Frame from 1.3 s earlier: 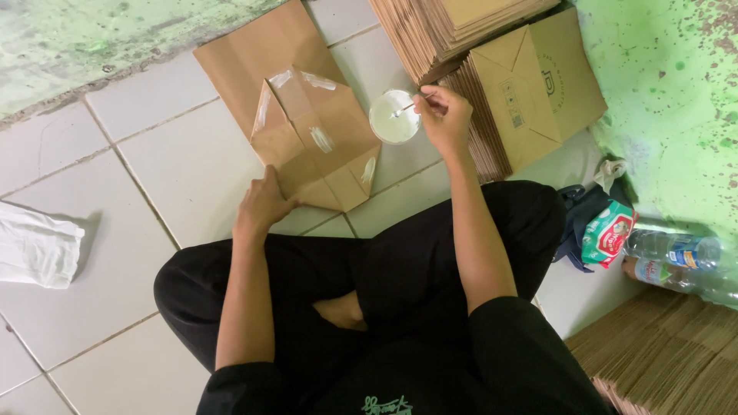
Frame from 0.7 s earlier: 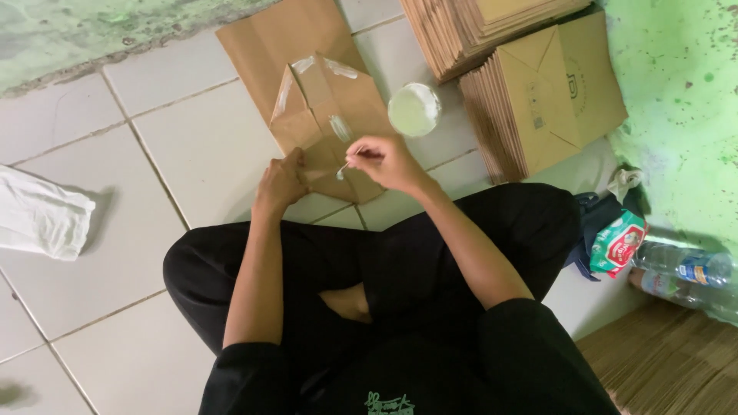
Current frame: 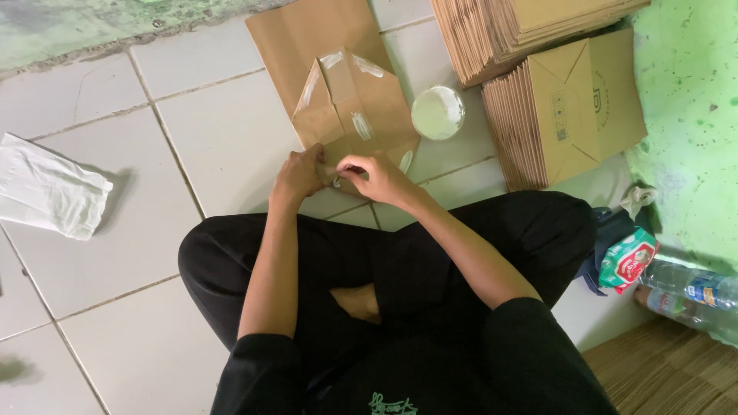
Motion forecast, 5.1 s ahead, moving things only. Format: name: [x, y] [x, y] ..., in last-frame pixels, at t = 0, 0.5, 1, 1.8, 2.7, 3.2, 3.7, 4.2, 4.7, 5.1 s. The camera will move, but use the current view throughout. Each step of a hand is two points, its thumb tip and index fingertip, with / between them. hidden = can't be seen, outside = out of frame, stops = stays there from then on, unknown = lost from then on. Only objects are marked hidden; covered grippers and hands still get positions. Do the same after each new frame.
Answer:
small metal glue spoon: [339, 175] [348, 179] [355, 180] [365, 184] [377, 185] [382, 182] [452, 112] [446, 120] [454, 119] [395, 177]
left hand: [330, 188]/[325, 163] [316, 180]/[322, 163] [310, 182]/[321, 165] [311, 180]/[321, 165] [315, 180]/[321, 167] [316, 183]/[321, 165] [342, 182]/[337, 165] [362, 211]/[350, 168] [354, 204]/[347, 167] [354, 204]/[349, 165]
right hand: [340, 173]/[336, 173] [347, 173]/[343, 171] [351, 176]/[348, 178] [365, 178]/[361, 180] [373, 174]/[372, 174] [384, 177]/[381, 178] [461, 105]/[466, 100] [448, 116]/[449, 111] [461, 109]/[469, 103] [397, 167]/[395, 167]

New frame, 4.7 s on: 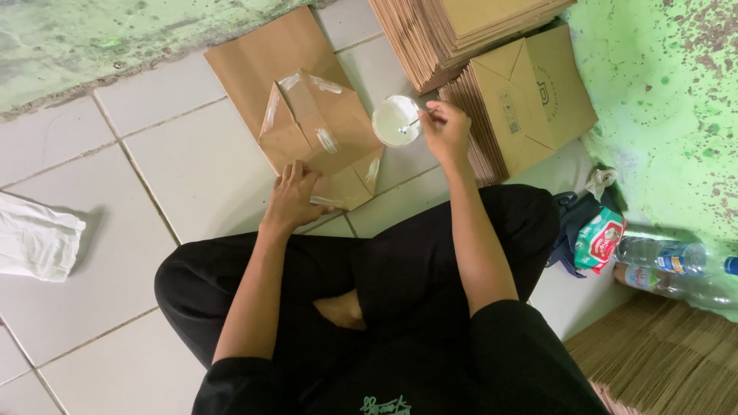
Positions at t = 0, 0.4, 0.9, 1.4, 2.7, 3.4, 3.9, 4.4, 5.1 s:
small metal glue spoon: [414, 122] [362, 181] [345, 195] [355, 191] [373, 180] [403, 125] [410, 118] [376, 172] [374, 172]
right hand: [419, 112]/[426, 105] [363, 172]/[361, 171] [346, 191]/[345, 191] [353, 183]/[351, 188] [372, 170]/[369, 169] [405, 123]/[402, 123] [418, 110]/[418, 104] [376, 164]/[372, 163] [377, 163]/[374, 161]

